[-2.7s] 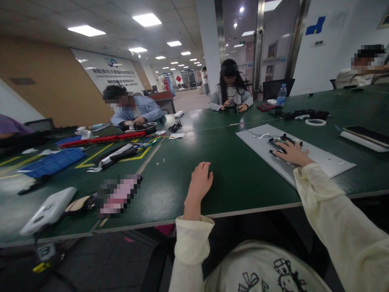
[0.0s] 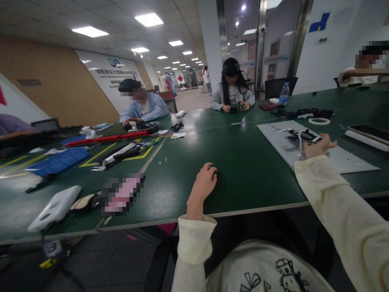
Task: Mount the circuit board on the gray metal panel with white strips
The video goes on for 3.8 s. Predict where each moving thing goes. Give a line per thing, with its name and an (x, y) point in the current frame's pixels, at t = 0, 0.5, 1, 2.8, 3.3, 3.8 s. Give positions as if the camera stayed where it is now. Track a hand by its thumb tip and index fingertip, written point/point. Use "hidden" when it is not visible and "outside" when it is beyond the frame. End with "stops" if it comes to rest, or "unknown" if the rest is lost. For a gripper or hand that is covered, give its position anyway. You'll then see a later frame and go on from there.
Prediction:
circuit board in black frame with cables: hidden (303, 134) (299, 128) (233, 156) (233, 157) (230, 154)
white adhesive strip: hidden hidden hidden (294, 148) (293, 139) (218, 164)
left hand: (215, 174)/(218, 172) (215, 174)/(219, 171) (216, 174)/(220, 171) (228, 158)/(232, 153) (228, 158)/(232, 153) (229, 166)/(230, 156)

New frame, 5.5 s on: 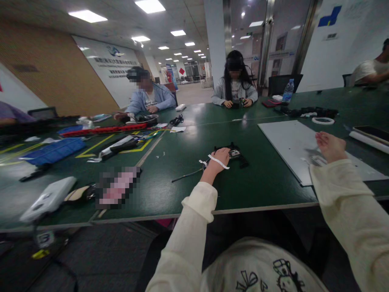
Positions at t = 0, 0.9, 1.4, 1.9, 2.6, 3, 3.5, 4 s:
circuit board in black frame with cables: (233, 154) (233, 153) (233, 153) (232, 153) (235, 151) (236, 152) (235, 148) (242, 137)
gray metal panel: (313, 150) (313, 150) (313, 150) (313, 150) (312, 148) (309, 149) (297, 151) (273, 163)
white adhesive strip: (318, 146) (236, 132) (204, 162) (212, 165) (213, 163) (214, 162) (212, 159) (214, 153)
right hand: (325, 136)/(323, 134) (242, 131)/(241, 122) (212, 167)/(208, 165) (225, 169)/(217, 161) (272, 143)/(278, 141) (270, 144)/(274, 141) (258, 149)/(262, 143) (235, 172)/(233, 160)

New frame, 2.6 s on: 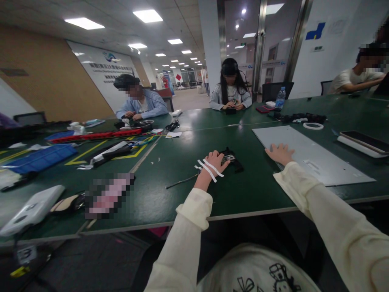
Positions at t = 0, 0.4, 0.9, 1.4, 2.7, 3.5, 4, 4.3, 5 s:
circuit board in black frame with cables: (229, 158) (229, 159) (228, 155) (233, 145) (248, 152) stops
gray metal panel: (304, 153) (301, 154) (289, 156) (266, 169) (263, 168) (256, 156) (252, 157) (246, 160) (233, 165)
white adhesive strip: (213, 168) (213, 167) (211, 166) (210, 162) (202, 153) (201, 163) (200, 167) (197, 177) (187, 211)
white adhesive strip: (207, 170) (207, 169) (205, 168) (204, 164) (196, 155) (195, 165) (194, 169) (191, 180) (179, 220)
left hand: (229, 162)/(224, 157) (229, 164)/(224, 157) (228, 162)/(223, 154) (229, 155)/(226, 145) (212, 147)/(211, 145) (210, 156)/(207, 158) (207, 161)/(205, 164) unknown
right hand: (266, 149)/(272, 147) (264, 149)/(269, 146) (253, 154)/(257, 149) (230, 178)/(228, 165) (267, 218)/(251, 200) (286, 176)/(285, 163) (280, 171)/(279, 160) (278, 175)/(274, 163) (261, 168)/(255, 160)

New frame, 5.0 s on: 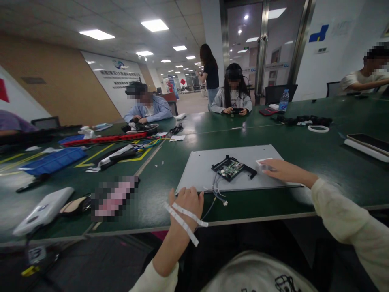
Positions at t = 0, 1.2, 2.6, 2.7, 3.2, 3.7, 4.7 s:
white adhesive strip: (190, 215) (195, 176) (197, 165) (197, 166) (195, 164) (193, 162) (187, 158)
white adhesive strip: (182, 224) (188, 181) (193, 169) (193, 170) (192, 169) (190, 169) (185, 170)
short white adhesive strip: (218, 195) (218, 195) (218, 195) (218, 195) (210, 171) (210, 167) (212, 155)
left hand: (202, 194)/(197, 199) (204, 170)/(203, 170) (206, 160)/(202, 164) (207, 162)/(203, 165) (206, 165)/(207, 165) unknown
right hand: (264, 172)/(259, 163) (241, 170)/(238, 154) (238, 170)/(236, 149) (238, 170)/(236, 150) (239, 170)/(236, 150) (237, 176)/(228, 162) (234, 169)/(227, 156)

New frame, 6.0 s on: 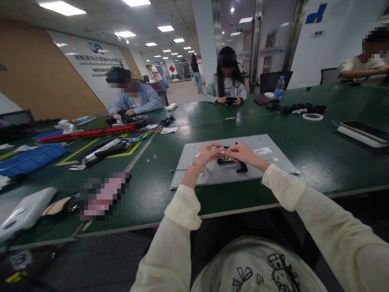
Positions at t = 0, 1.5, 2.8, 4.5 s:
white adhesive strip: (198, 155) (202, 158) (225, 168) (224, 169)
white adhesive strip: (193, 164) (198, 167) (219, 172) (217, 172)
short white adhesive strip: (224, 151) (230, 153) (242, 160) (240, 162)
left hand: (224, 148)/(222, 147) (228, 151)/(226, 156) (237, 160)/(235, 163) (233, 164)/(231, 165)
right hand: (224, 153)/(227, 159) (236, 154)/(233, 155) (245, 157)/(253, 165) (244, 161)/(248, 163)

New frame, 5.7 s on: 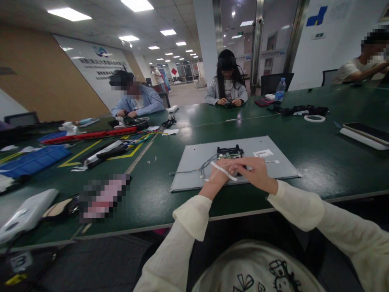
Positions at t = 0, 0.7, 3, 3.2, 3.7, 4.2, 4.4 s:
white adhesive strip: (224, 171) (211, 156) (193, 160) (195, 161) (219, 156) stops
white adhesive strip: (228, 167) (231, 135) (235, 151) (235, 152) stops
left hand: (234, 166)/(234, 167) (221, 146)/(222, 146) (202, 151)/(202, 154) (204, 152)/(202, 154) (231, 150)/(232, 152) (230, 152)/(233, 151) (229, 153)/(232, 150)
right hand: (235, 167)/(229, 165) (240, 137)/(239, 135) (246, 156)/(244, 156) (247, 157)/(245, 157) (246, 159)/(245, 160) stops

